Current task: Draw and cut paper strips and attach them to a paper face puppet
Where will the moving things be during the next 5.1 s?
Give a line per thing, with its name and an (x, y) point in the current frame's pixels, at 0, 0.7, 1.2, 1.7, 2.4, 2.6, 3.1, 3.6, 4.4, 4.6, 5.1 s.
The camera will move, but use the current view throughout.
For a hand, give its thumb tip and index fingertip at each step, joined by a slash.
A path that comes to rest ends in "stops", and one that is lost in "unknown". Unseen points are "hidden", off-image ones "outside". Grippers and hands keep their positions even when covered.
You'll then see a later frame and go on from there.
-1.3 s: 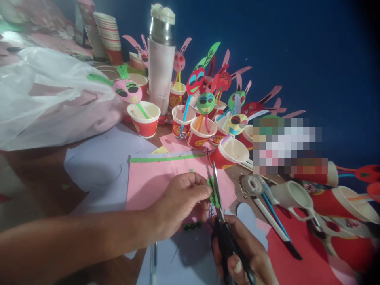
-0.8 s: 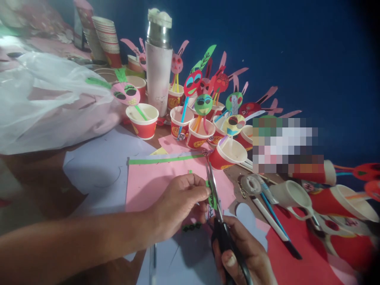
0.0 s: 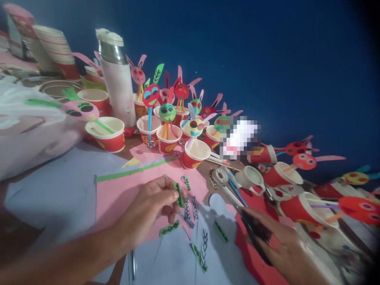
black-handled scissors: (249, 223) (255, 236) (259, 246) stops
green paper strip with dark line pattern: (179, 196) (177, 195) (170, 191) (161, 181) (152, 172) (159, 179) (180, 199) (174, 201) stops
yellow paper strip with circle chain: hidden hidden hidden hidden hidden hidden hidden hidden (192, 213) (182, 206) (180, 216)
left hand: (178, 194)/(177, 198) (180, 194)/(176, 194) (174, 185)/(177, 186) (162, 171)/(163, 174) (163, 178)/(164, 177) (166, 179)/(167, 180) (202, 208)/(193, 208) (191, 207)/(187, 210) (192, 205)/(187, 217) (183, 204)/(181, 213) (182, 217)/(179, 222)

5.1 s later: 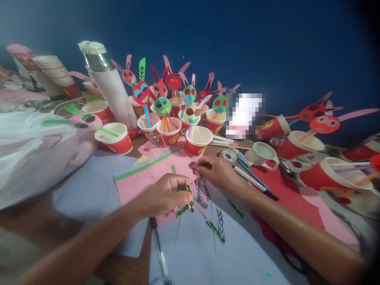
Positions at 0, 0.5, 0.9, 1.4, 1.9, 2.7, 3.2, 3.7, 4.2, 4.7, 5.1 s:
green paper strip with cross pattern: (197, 172) (239, 193) (223, 206) (208, 210) (211, 200) (227, 184) (228, 183) (224, 183) (216, 196) (252, 168) (243, 172)
green paper strip with dark line pattern: (183, 188) (183, 197) (183, 205) (189, 204) (191, 197) (207, 244) (209, 222) stops
green paper strip with circle chain: (181, 211) (181, 211) (181, 211) (181, 211) (181, 211) (181, 211) (181, 211) (189, 205) (198, 193) (191, 200) (188, 217)
yellow paper strip with circle chain: (190, 199) (195, 233) (198, 229) stops
left hand: (191, 200)/(189, 204) (198, 229)/(195, 237) (199, 207)/(207, 213) (207, 212)/(202, 216) (194, 179)/(208, 190) (204, 251)/(225, 253) (183, 197)/(181, 205) (184, 203)/(182, 208) (199, 193)/(194, 194) (188, 200)/(194, 196) (190, 186)/(185, 181)
right hand: (200, 168)/(198, 171) (235, 179)/(235, 183) (224, 190)/(225, 193) (211, 203)/(213, 206) (212, 198)/(219, 207) (224, 182)/(226, 191) (226, 181)/(231, 190) (225, 181)/(229, 188) (217, 193)/(220, 197) (252, 167)/(251, 168) (244, 171)/(244, 174)

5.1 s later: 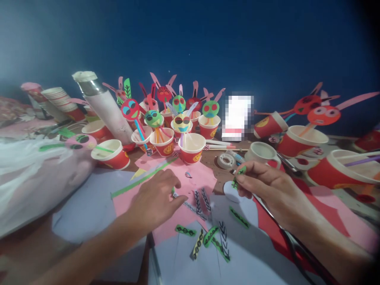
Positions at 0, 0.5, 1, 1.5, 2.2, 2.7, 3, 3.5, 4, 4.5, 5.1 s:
green paper strip with cross pattern: (238, 177) (233, 183) (225, 199) (245, 173) (244, 180) (244, 184) (214, 203) (219, 195) (227, 190) (225, 197) (222, 206)
pink paper sheet with green edge: (138, 192) (136, 186) (134, 182) (123, 191) (130, 191) (130, 191) (130, 191) (130, 191) (130, 191) (130, 191) (122, 189)
pale blue paper circle: (232, 190) (232, 190) (232, 190) (232, 190) (232, 189) (233, 188) (205, 210) (203, 204) (215, 191) (218, 180) (217, 181)
left hand: (185, 196)/(180, 192) (172, 180)/(173, 184) (149, 182)/(147, 188) (161, 187)/(163, 177) (200, 198)/(206, 201) (209, 208)/(210, 195) (210, 206)/(207, 206) (204, 198)/(202, 186) (186, 188)/(190, 181) (156, 201)/(159, 186) (135, 185)/(137, 190)
right hand: (236, 175)/(237, 179) (233, 182)/(235, 186) (222, 197)/(226, 201) (243, 172)/(244, 175) (248, 187)/(241, 193) (249, 181)/(246, 188) (219, 201)/(218, 207) (217, 189)/(219, 195) (225, 186)/(227, 195) (230, 181)/(228, 181) (219, 201)/(218, 209)

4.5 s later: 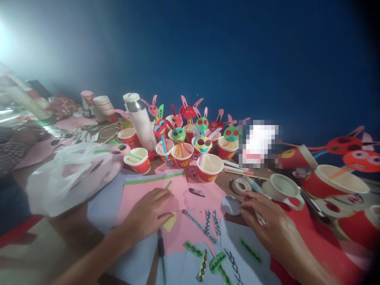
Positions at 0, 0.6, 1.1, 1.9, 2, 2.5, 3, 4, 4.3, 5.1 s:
green paper strip with cross pattern: (237, 226) (233, 234) (229, 239) (225, 227) stops
pink paper sheet with green edge: (147, 192) (143, 193) (150, 196) (139, 195) (140, 193) (139, 194) (138, 196) (136, 196) (145, 198) (145, 196)
left hand: (171, 212)/(175, 198) (155, 193)/(156, 197) (149, 213)/(159, 208) (140, 202)/(139, 207) (139, 202)/(137, 207) (140, 205)/(138, 213) (142, 205)/(140, 215) (143, 207)/(140, 216) (149, 218)/(149, 213) (153, 222)/(154, 215)
right hand: (245, 210)/(242, 209) (232, 229)/(230, 236) (228, 232)/(231, 243) (225, 220)/(223, 218) (206, 222)/(200, 223) (168, 221)/(166, 214) (163, 214)/(163, 210) (159, 218)/(160, 212) (154, 225)/(158, 222) (154, 225)/(162, 221)

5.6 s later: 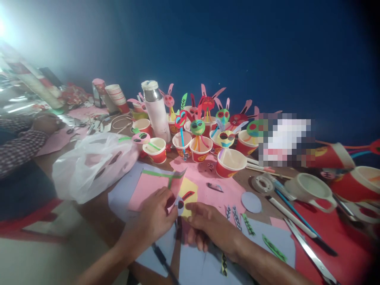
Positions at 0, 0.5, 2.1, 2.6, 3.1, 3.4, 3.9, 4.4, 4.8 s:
pink paper sheet with green edge: (157, 188) (156, 191) (153, 190) (173, 185) stops
pale blue paper face with red ears: (179, 207) (177, 208) (181, 208) (256, 220) (268, 218) (264, 217) (244, 228) (242, 226) (240, 231)
black and clear pen: (165, 264) (165, 264) (165, 264) (165, 264) (212, 256) (231, 198) (217, 195) stops
left hand: (170, 204)/(171, 206) (172, 206)/(173, 209) (169, 199)/(167, 191) (178, 231)/(183, 218) (189, 241)/(195, 246) (218, 196)/(218, 199) (249, 226)/(238, 226) (240, 223)/(231, 227) (236, 224)/(229, 228)
right hand: (187, 218)/(183, 208) (180, 211)/(179, 207) (192, 213)/(195, 215) (271, 223)/(276, 238) (286, 224)/(288, 238) (282, 219)/(285, 233) (263, 228)/(268, 238) (255, 229)/(268, 245) (255, 232)/(269, 249)

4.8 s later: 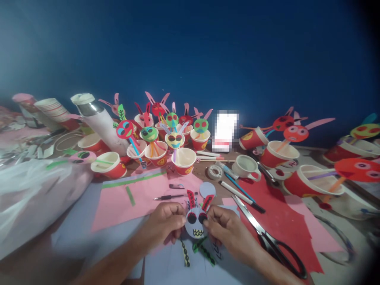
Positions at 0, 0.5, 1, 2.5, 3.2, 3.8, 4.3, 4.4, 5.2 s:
pale blue paper face with red ears: (197, 222) (196, 225) (196, 224) (192, 222) (194, 221) (222, 182) stops
left hand: (188, 218)/(184, 224) (192, 220)/(184, 227) (190, 220)/(183, 228) (191, 216)/(181, 225) (189, 219)/(181, 228) (187, 211)/(186, 220) (184, 209)/(184, 218) (184, 209)/(184, 218) (170, 201)/(173, 206)
right hand: (203, 220)/(215, 231) (202, 219)/(212, 231) (203, 219)/(212, 233) (206, 214)/(211, 230) (204, 217)/(207, 227) (232, 182)/(234, 188) (229, 180)/(228, 184) (229, 180)/(228, 184) (228, 210)/(231, 217)

